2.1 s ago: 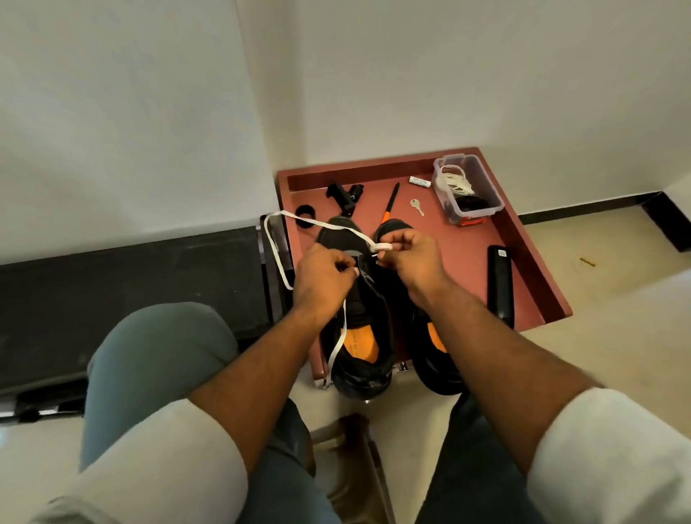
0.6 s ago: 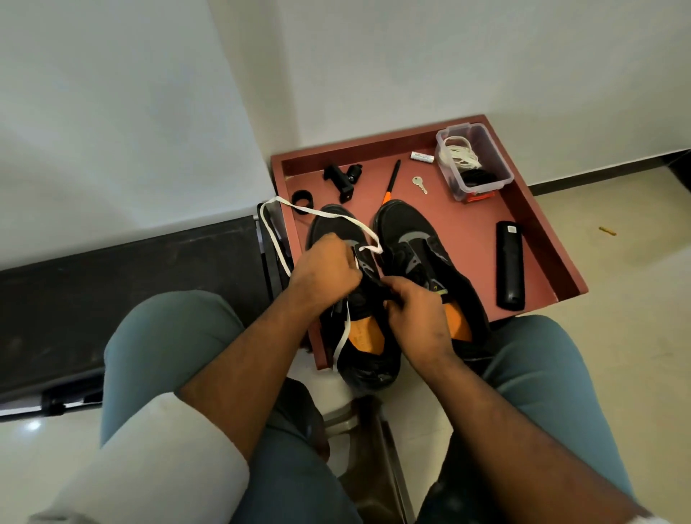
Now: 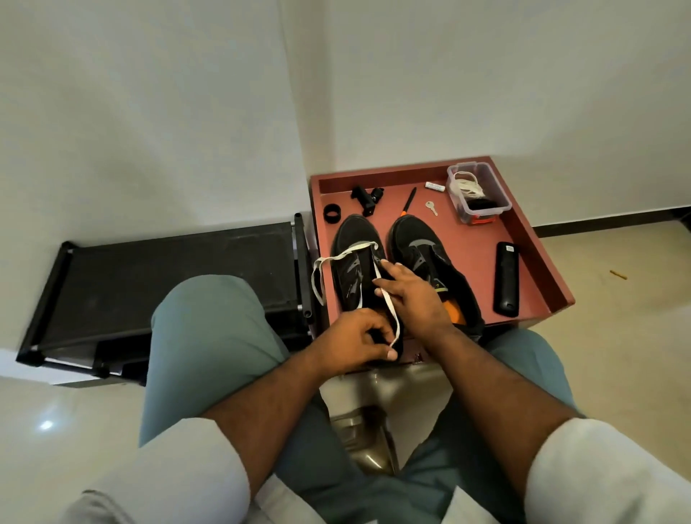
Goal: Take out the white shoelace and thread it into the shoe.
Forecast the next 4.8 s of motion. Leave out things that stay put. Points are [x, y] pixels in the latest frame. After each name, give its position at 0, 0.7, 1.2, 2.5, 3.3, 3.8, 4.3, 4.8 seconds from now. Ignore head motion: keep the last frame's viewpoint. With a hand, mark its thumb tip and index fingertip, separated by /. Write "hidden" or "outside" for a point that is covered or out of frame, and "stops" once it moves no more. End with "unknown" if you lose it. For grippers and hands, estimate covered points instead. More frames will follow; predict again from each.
white shoelace: [351, 250] [365, 255] [361, 250] [365, 232] [367, 243] [365, 241] [367, 247] [369, 247]
black sneaker with orange insole: [362, 283] [371, 298] [371, 295] [367, 289] stops
left hand: [391, 354]/[390, 343] [384, 346]/[373, 332] [370, 345]/[379, 316] [367, 326]/[359, 327] [378, 336]/[362, 330] [380, 346]/[373, 316] [379, 341]/[370, 323] [370, 322]/[371, 323]
right hand: [380, 293]/[373, 280] [387, 361]/[399, 387] [396, 309]/[403, 311] [406, 312]/[403, 315] [390, 365]/[392, 366] [391, 321]/[400, 332] [399, 365]/[402, 369] [387, 322]/[386, 317]

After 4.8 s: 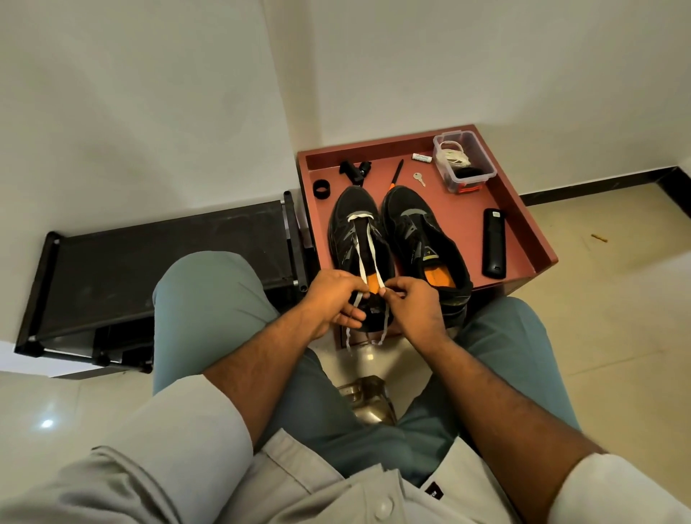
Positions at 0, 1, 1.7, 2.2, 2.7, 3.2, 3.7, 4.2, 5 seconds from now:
white shoelace: [361, 216] [369, 157] outside [371, 229] [356, 235] [362, 214] outside outside [376, 87]
left hand: [366, 288]/[367, 289] [390, 22]/[401, 56] unknown
right hand: [382, 287]/[381, 283] [399, 22]/[390, 20] unknown

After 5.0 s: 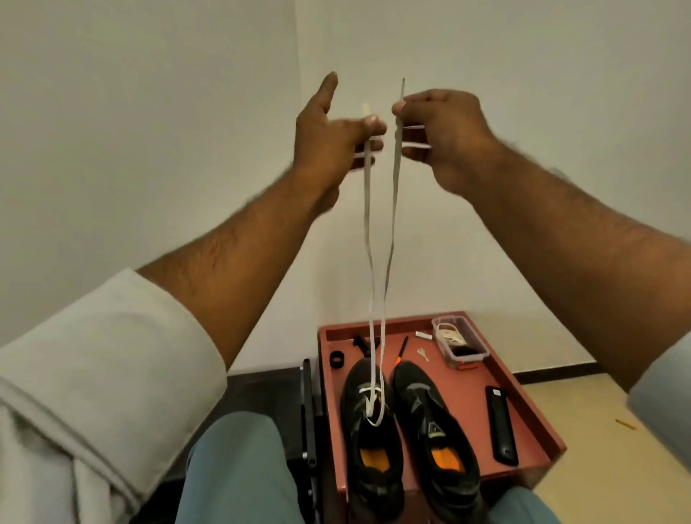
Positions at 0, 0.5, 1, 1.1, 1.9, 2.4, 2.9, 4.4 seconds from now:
white shoelace: [378, 313] [376, 404] [372, 406] [371, 406] [361, 398] [362, 404] [360, 411] [372, 405]
left hand: [371, 125]/[330, 81] [364, 379]/[368, 379] [371, 384]/[371, 383] [366, 384]/[367, 383] [351, 390]/[354, 387] [368, 409]/[360, 403] [361, 408]/[360, 412] [366, 380]/[367, 377]
right hand: [395, 108]/[395, 108] [394, 355]/[392, 355] [375, 397]/[376, 398] [376, 396]/[376, 396] [366, 390]/[362, 394] [365, 397]/[358, 401] [367, 403]/[365, 406] [378, 392]/[379, 400]

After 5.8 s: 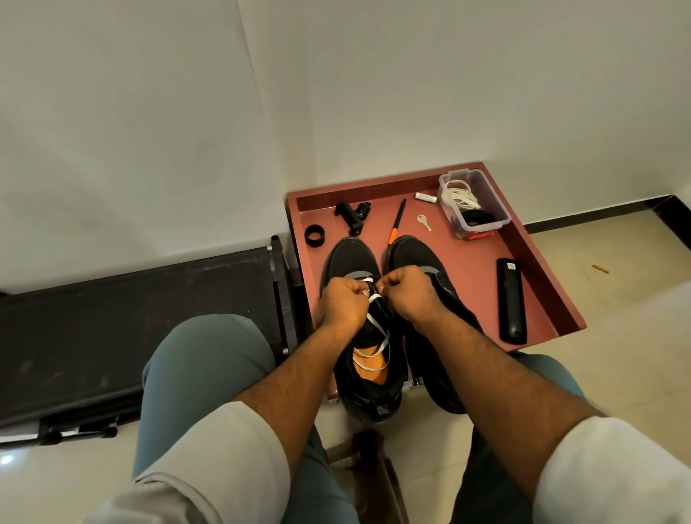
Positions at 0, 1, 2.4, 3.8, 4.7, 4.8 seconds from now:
white shoelace: [375, 313] [379, 297] [384, 284] [375, 284] [409, 279] [406, 279]
left hand: [365, 290]/[371, 285] [364, 292]/[361, 257] [356, 288]/[348, 264] [333, 270]/[330, 262] [343, 290]/[346, 303] [363, 297]/[365, 306]
right hand: [382, 286]/[374, 290] [430, 256]/[426, 242] [476, 244]/[478, 240] [443, 220]/[441, 193] [489, 269]/[487, 268] [450, 284]/[449, 263]

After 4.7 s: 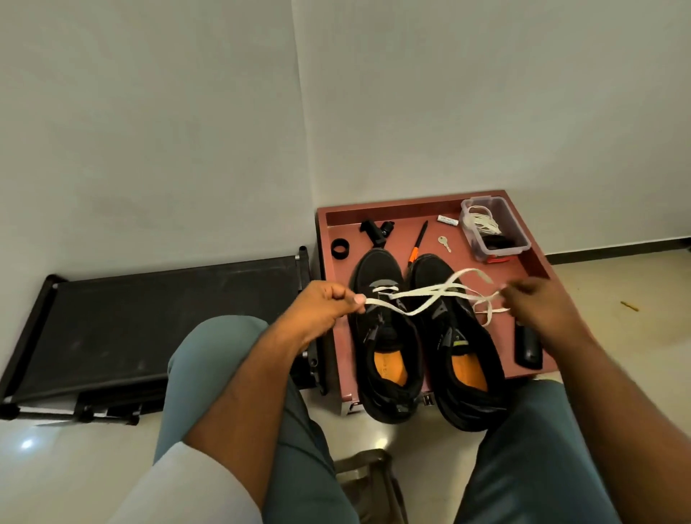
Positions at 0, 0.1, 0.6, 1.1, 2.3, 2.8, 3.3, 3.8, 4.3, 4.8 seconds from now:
white shoelace: [426, 293] [423, 293] [401, 303] [388, 292] [439, 290] [390, 293] [387, 292] [389, 292] [387, 290] [382, 291]
left hand: [364, 297]/[366, 309] [383, 305]/[383, 313] [370, 309]/[372, 301] [392, 301]/[379, 296] [362, 294]/[367, 295] [340, 263]/[334, 249] [246, 264]/[236, 260] [264, 265]/[265, 269] [346, 287]/[350, 291] [357, 295]/[355, 302]
right hand: [504, 290]/[502, 290] [466, 301]/[466, 282] [413, 317]/[407, 295] [398, 294]/[393, 289] [378, 295]/[374, 300] [387, 300]/[389, 285] [392, 308]/[400, 307] [395, 305]/[399, 304] [397, 306]/[400, 306] [400, 291]/[406, 302]

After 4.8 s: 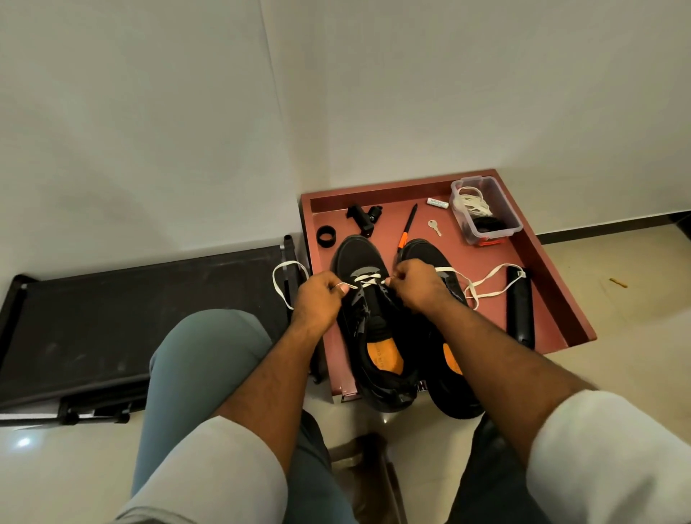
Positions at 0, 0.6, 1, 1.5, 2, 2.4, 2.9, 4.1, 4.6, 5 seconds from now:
white shoelace: [370, 280] [376, 281] [392, 280] [391, 281] [395, 280] [382, 284] [394, 283] [398, 284] [385, 286] [390, 289]
left hand: [344, 285]/[343, 292] [350, 287]/[363, 271] [373, 285]/[372, 284] [371, 293]/[373, 297] [375, 294]/[375, 301] [374, 296]/[376, 276] [369, 292]/[372, 272] [366, 291]/[356, 258] [363, 291]/[344, 257] [378, 304]/[358, 281]
right hand: [389, 279]/[395, 291] [381, 301]/[387, 295] [389, 294]/[385, 287] [394, 293]/[386, 284] [384, 295]/[379, 291] [398, 278]/[391, 283] [431, 263]/[427, 251] [510, 246]/[513, 239] [424, 281]/[417, 282] [428, 277]/[417, 262]

